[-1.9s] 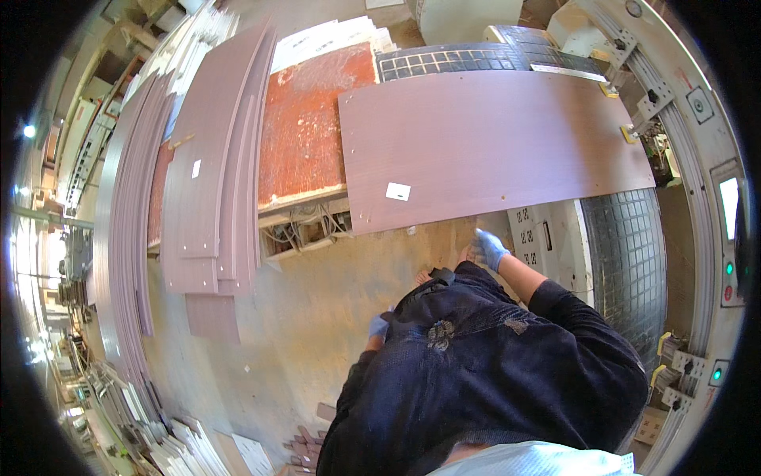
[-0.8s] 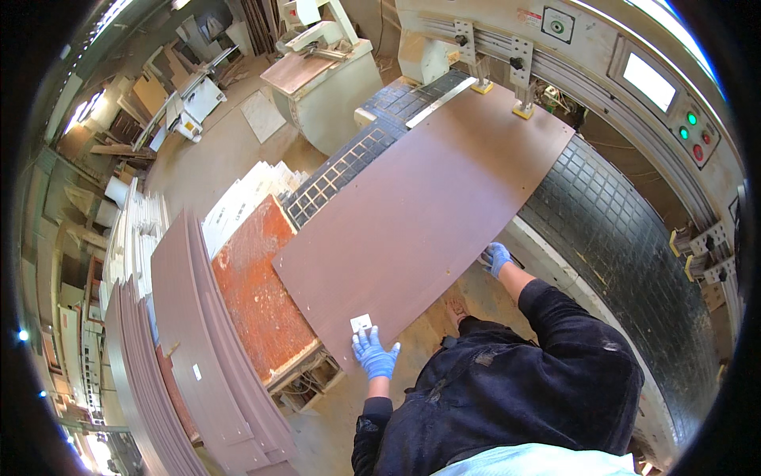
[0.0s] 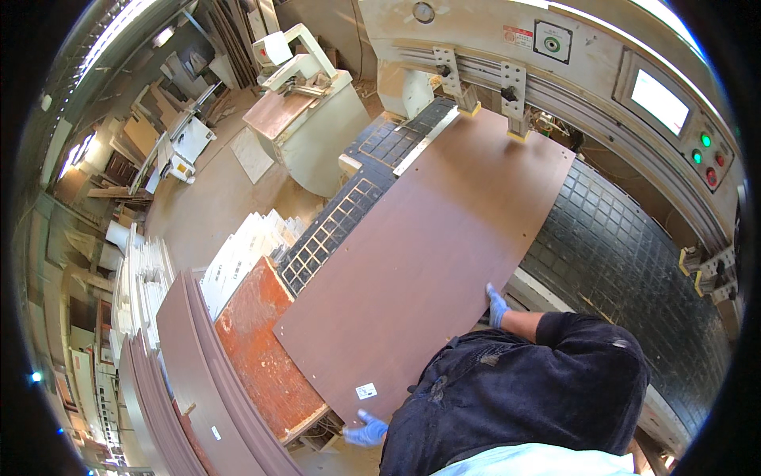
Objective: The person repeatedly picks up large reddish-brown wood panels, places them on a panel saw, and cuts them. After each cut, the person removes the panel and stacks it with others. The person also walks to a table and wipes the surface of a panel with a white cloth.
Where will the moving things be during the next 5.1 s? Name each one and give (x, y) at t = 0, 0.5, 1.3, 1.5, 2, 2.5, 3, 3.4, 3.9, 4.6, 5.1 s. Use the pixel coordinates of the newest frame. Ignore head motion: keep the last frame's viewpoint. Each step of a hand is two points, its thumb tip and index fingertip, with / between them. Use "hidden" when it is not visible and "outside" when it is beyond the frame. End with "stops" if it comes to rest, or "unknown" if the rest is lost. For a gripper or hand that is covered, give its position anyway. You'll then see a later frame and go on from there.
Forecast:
large rectangular reddish-brown wood panel: (426, 256) (421, 254) (424, 248) (409, 265) (374, 342) stops
left hand: (363, 412)/(343, 427) (346, 416)/(354, 408) (347, 415)/(356, 396) (354, 422)/(357, 404) (383, 413)/(390, 410) (426, 434)/(432, 434) (423, 447)/(431, 450) (424, 444)/(429, 444) (434, 447)/(439, 447) (437, 460)/(438, 459) (434, 458)/(436, 459)
right hand: (487, 284)/(477, 291) (481, 282)/(484, 295) (551, 73)/(549, 63) (523, 77)/(527, 60) (441, 299)/(436, 283) (426, 303)/(420, 290) (431, 298)/(435, 279) (428, 302)/(431, 284) (431, 301)/(434, 283) (428, 314)/(432, 294) (426, 316)/(431, 295)

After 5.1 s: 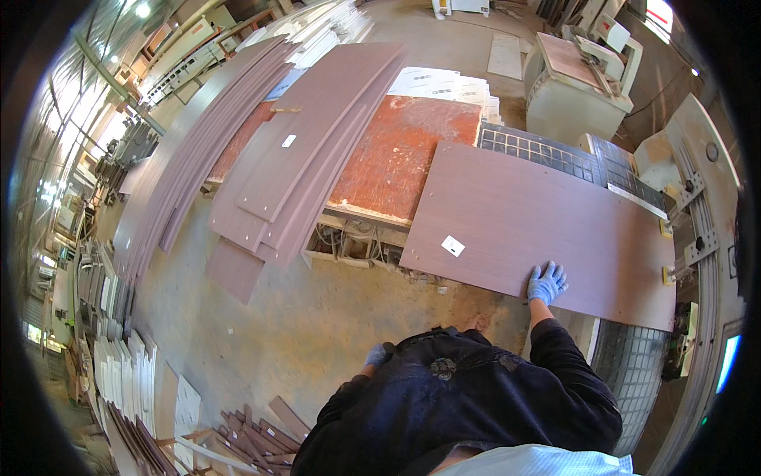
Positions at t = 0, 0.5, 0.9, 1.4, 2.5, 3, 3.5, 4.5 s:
large rectangular reddish-brown wood panel: (547, 226) (547, 226) (547, 226) (547, 226) (575, 242) (581, 221) (570, 220) (535, 266)
left hand: (396, 350)/(392, 352) (397, 347)/(393, 351) (397, 349)/(392, 351) (397, 350)/(392, 352) (429, 283)/(433, 284) (432, 209)/(442, 212) (480, 282)/(478, 285) (449, 337)/(447, 339)

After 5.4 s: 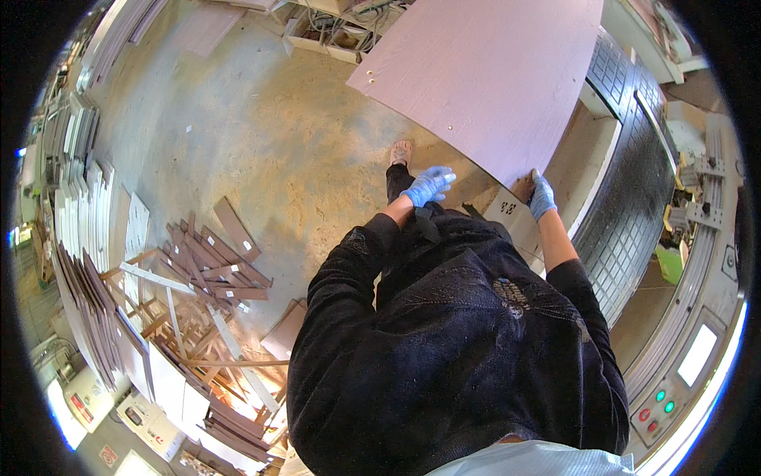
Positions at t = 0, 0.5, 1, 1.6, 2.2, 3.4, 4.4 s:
large rectangular reddish-brown wood panel: (499, 65) (481, 24) (504, 7) (524, 42) (558, 62) (589, 90) (601, 99)
left hand: (452, 177)/(451, 170) (411, 142)/(413, 141) (352, 112)/(352, 122) (293, 97)/(295, 108) (346, 27)/(343, 41) (408, 25)/(397, 28) (384, 16)/(385, 31)
right hand: (534, 169)/(526, 172) (441, 165)/(438, 165) (505, 76)/(498, 84) (475, 127)/(461, 133) (520, 131)/(503, 134) (559, 149)/(545, 159) (649, 222)/(648, 232)

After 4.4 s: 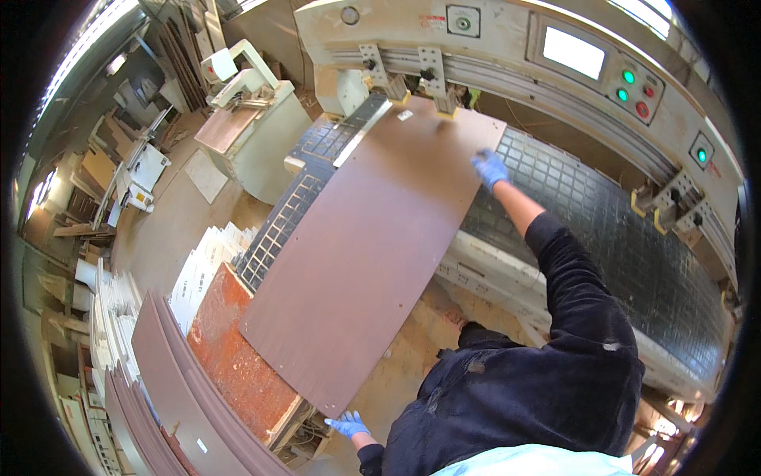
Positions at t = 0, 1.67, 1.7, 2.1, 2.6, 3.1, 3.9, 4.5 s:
left hand: (323, 420)/(331, 412) (445, 420)/(442, 422) (446, 420)/(443, 422) (447, 418)/(452, 418) stops
right hand: (472, 159)/(479, 153) (484, 262)/(478, 236) (484, 263)/(479, 236) (480, 269)/(475, 235) stops

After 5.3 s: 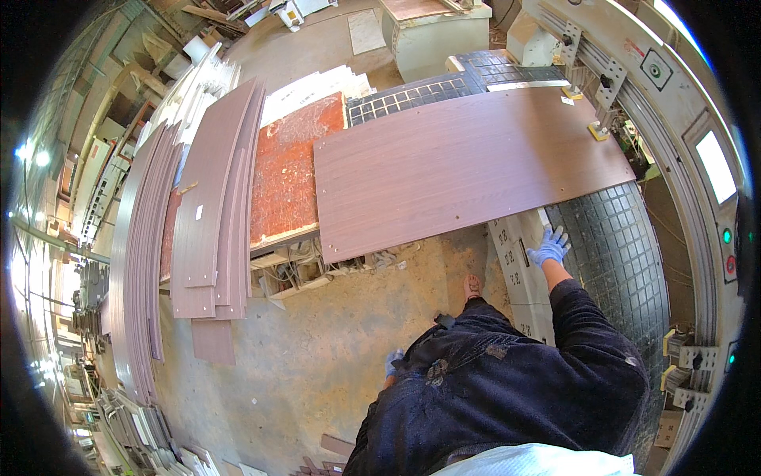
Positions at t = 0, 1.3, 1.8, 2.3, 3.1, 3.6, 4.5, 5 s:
large rectangular reddish-brown wood panel: (476, 163) (476, 163) (476, 163) (476, 158) (442, 198) (424, 209) (338, 344) (261, 430)
left hand: (401, 346)/(402, 350) (401, 346)/(400, 350) (403, 339)/(403, 344) (419, 257)/(423, 254) (396, 295)/(405, 287) (427, 290)/(445, 276) (394, 406)/(404, 375) (328, 462)/(322, 444)

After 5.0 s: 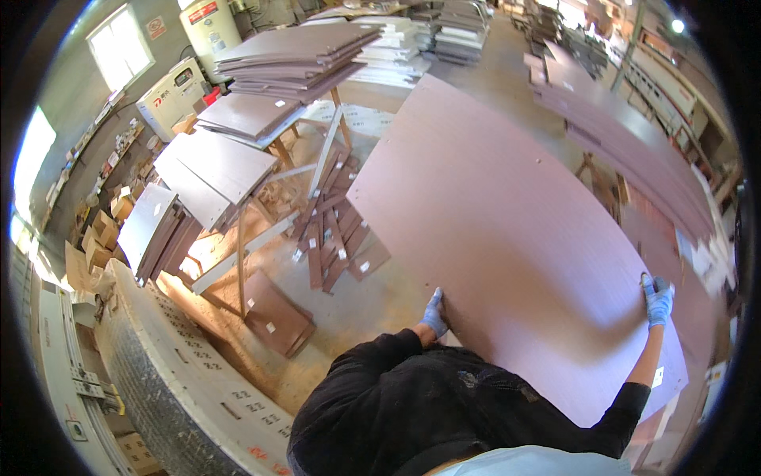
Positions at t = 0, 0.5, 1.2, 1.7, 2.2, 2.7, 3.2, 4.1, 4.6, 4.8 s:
large rectangular reddish-brown wood panel: (523, 256) (438, 117) (329, 32) (317, 26) (341, 26) (341, 26) hidden hidden hidden hidden
L-shaped reddish-brown wood panel: (684, 292) (684, 292) (684, 292) (684, 292) (684, 292) (684, 292) (684, 292) (688, 334) (675, 370) (659, 400)
left hand: (438, 288)/(457, 291) (366, 154)/(383, 159) (324, 65)/(314, 70) (319, 54)/(303, 60) (368, 117)/(367, 120) (503, 110)/(506, 114) (617, 244)/(620, 236) (633, 328)/(640, 322) (632, 365)/(635, 355) (649, 340)/(649, 322)
right hand: (645, 278)/(651, 288) (549, 98)/(556, 107) (380, 61)/(379, 51) (343, 53)/(351, 44) (358, 96)/(360, 93) (455, 110)/(456, 115) (526, 299)/(519, 302) (622, 363)/(617, 356) (607, 428)/(603, 425) outside

